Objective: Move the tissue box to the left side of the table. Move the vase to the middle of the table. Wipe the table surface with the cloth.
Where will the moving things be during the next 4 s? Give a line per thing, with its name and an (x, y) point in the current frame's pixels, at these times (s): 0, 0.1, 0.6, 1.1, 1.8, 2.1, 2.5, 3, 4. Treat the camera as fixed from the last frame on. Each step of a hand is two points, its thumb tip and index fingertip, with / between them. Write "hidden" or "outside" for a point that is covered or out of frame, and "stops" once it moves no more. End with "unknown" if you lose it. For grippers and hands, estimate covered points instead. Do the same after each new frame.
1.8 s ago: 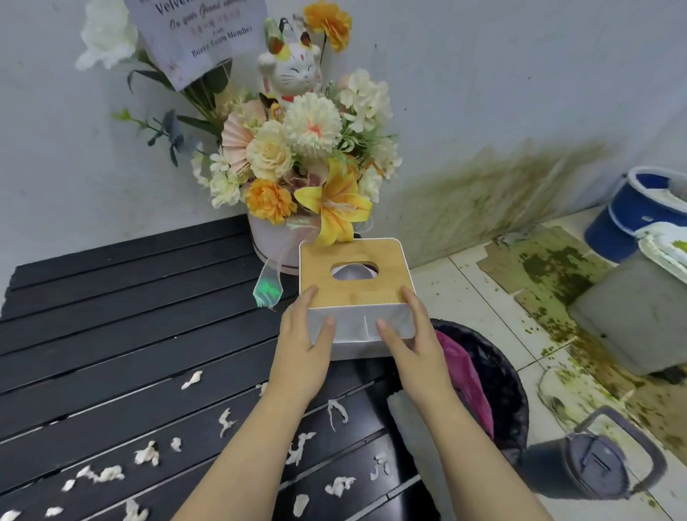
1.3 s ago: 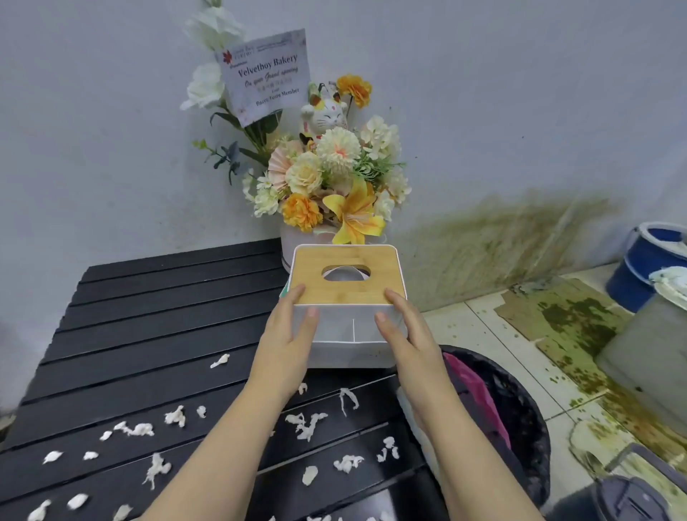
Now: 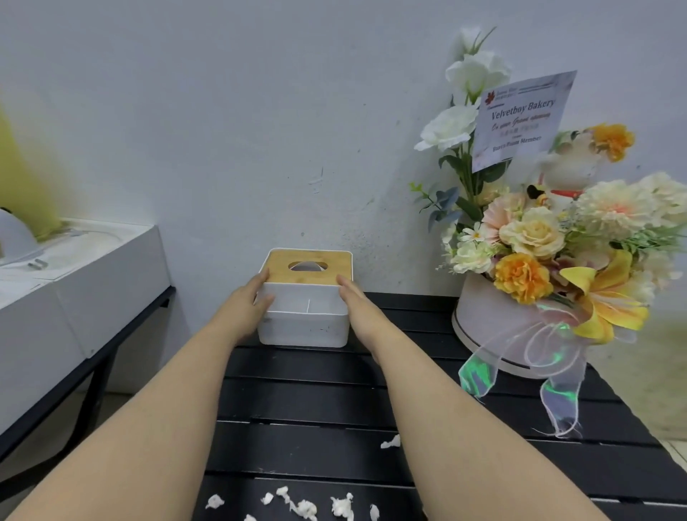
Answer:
pink vase of flowers: (542, 274) (542, 274) (542, 274) (538, 282) (431, 274) (421, 273) stops
white paper scraps: (311, 503) (311, 503) (311, 503) (311, 503) (311, 503) (311, 503) (311, 503) (311, 503) outside
left hand: (272, 293)/(266, 268) (268, 290)/(260, 264) (456, 305)/(448, 283) (540, 289)/(486, 267) (408, 274)/(390, 267) (397, 281)/(379, 277) (454, 448)/(456, 422) outside outside
right hand: (344, 284)/(338, 271) (344, 286)/(343, 271) (579, 384)/(573, 391) (617, 324)/(573, 305) (491, 295)/(462, 285) (496, 292)/(463, 287) outside outside outside

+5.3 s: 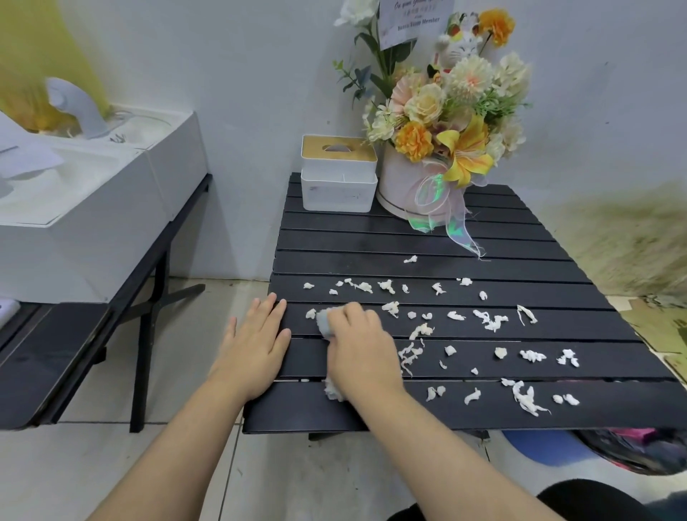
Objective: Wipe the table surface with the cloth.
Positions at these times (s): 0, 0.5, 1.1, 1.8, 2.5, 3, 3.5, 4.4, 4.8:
light grey cloth: (333, 346) (323, 304) (380, 297) (363, 277) (432, 287) (383, 282) (379, 276) (418, 340) (460, 341)
white paper scraps: (451, 333) (464, 340) (485, 348) (463, 347) (415, 363) (450, 338) (453, 338) (451, 322) (458, 319)
left hand: (283, 327)/(281, 296) (284, 296)/(281, 270) (300, 286)/(297, 261) (328, 279)/(324, 254) (327, 279)/(325, 255) (333, 334)/(329, 300) (334, 332)/(329, 298) (332, 371)/(323, 333) (374, 352)/(365, 319)
right hand: (337, 339)/(330, 323) (334, 317)/(325, 294) (386, 271)/(373, 255) (370, 253)/(361, 244) (447, 262)/(440, 251) (365, 297)/(360, 281) (354, 292)/(358, 266) (399, 351)/(392, 320) (438, 344)/(433, 313)

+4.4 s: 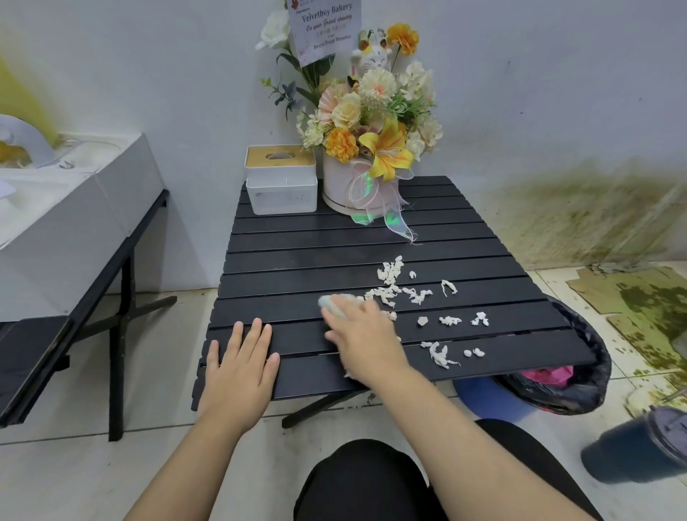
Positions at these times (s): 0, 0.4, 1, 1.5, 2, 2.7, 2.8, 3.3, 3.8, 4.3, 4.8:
light grey cloth: (338, 314) (375, 312) (356, 328) (337, 285) (378, 278) (401, 242) (375, 246) (385, 257) (405, 294) (425, 285) (456, 320)
white paper scraps: (413, 306) (422, 302) (429, 312) (429, 304) (435, 305) (444, 292) (441, 299) (457, 299) (469, 300) (460, 318) (476, 293)
left hand: (270, 350)/(264, 319) (308, 331)/(302, 304) (309, 333)/(304, 304) (304, 298)/(298, 273) (303, 297)/(299, 272) (340, 279)/(335, 256) (339, 279)/(334, 256) (344, 285)/(340, 263) (377, 317)/(370, 288) (377, 316)/(370, 289) (384, 333)/(374, 304)
right hand: (328, 327)/(322, 301) (364, 318)/(360, 292) (349, 359)/(340, 336) (328, 300)/(325, 277) (364, 293)/(362, 271) (386, 254)/(392, 239) (365, 259)/(369, 244) (383, 268)/(386, 253) (396, 296)/(385, 275) (423, 285)/(413, 265) (458, 323)/(436, 296)

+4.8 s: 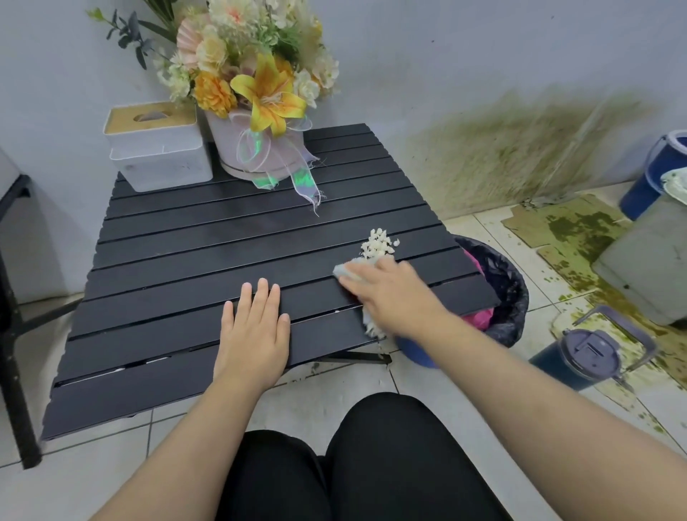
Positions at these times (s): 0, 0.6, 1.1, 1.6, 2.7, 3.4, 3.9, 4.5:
light grey cloth: (359, 285) (370, 242) (360, 243) (337, 221) (361, 291) (363, 299) (369, 306) (364, 281)
white paper scraps: (378, 252) (426, 247) (418, 251) stops
left hand: (280, 312)/(270, 280) (296, 267)/(289, 239) (305, 261)/(299, 234) (309, 234)/(305, 213) (294, 298)/(291, 269) (287, 303)/(283, 273) (285, 303)/(283, 272) (308, 281)/(306, 256)
right hand: (361, 288)/(336, 262) (370, 248)/(352, 228) (356, 251)/(338, 232) (339, 222)/(324, 204) (363, 281)/(336, 275) (331, 305)/(326, 304) (351, 295)/(344, 298) (354, 311)/(349, 298)

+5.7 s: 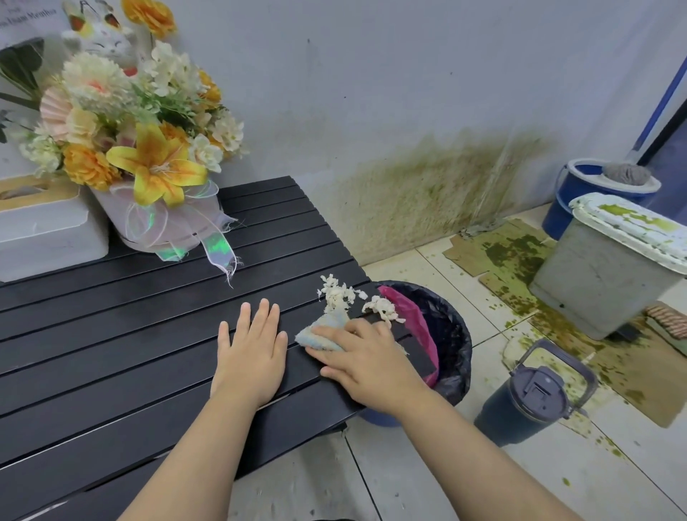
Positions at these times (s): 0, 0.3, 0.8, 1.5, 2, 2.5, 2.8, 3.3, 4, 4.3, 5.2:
light grey cloth: (327, 333) (336, 314) (316, 303) (338, 258) (340, 256) (368, 308) (376, 280) (338, 278) (349, 261) (330, 273) (369, 324)
white paper scraps: (356, 300) (350, 292) (376, 294) (389, 304) (376, 290) (361, 273) hidden hidden hidden hidden hidden
left hand: (277, 328)/(269, 297) (263, 309)/(257, 283) (248, 303)/(242, 277) (268, 290)/(263, 266) (269, 290)/(264, 267) (307, 322)/(296, 292) (307, 320)/(296, 291) (289, 282)/(281, 258) (288, 285)/(281, 261) (285, 285)/(280, 261) (246, 386)/(242, 345)
right hand: (328, 365)/(313, 345) (329, 340)/(319, 320) (297, 341)/(297, 318) (318, 267)/(319, 254) (324, 267)/(322, 254) (358, 332)/(344, 316) (373, 303)/(358, 289) (328, 302)/(325, 283) (346, 272)/(341, 253) (322, 300)/(311, 277) (326, 354)/(338, 327)

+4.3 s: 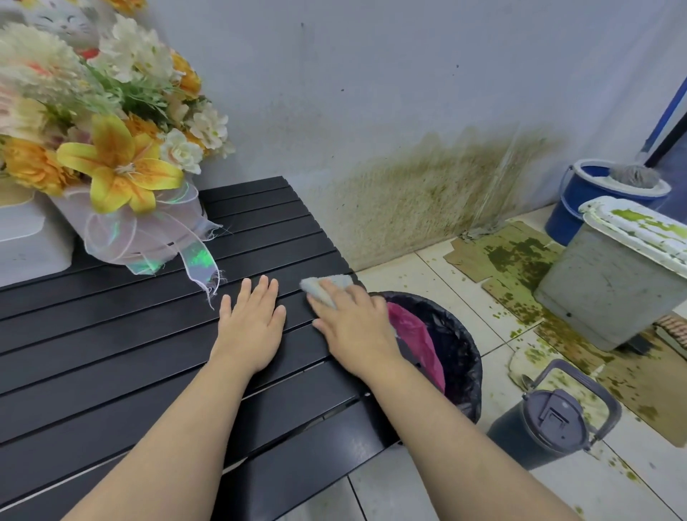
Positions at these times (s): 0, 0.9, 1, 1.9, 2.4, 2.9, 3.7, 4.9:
light grey cloth: (327, 290) (373, 355) (317, 383) (75, 515) outside (15, 480) (40, 372) (168, 317)
left hand: (276, 303)/(270, 275) (227, 434)/(223, 380) (224, 430)/(220, 377) outside outside outside outside (86, 385)/(78, 345)
right hand: (318, 322)/(305, 294) (322, 392)/(336, 356) (269, 441)/(291, 388) outside/(66, 512) outside (16, 513)/(42, 463) outside (177, 332)/(176, 306)

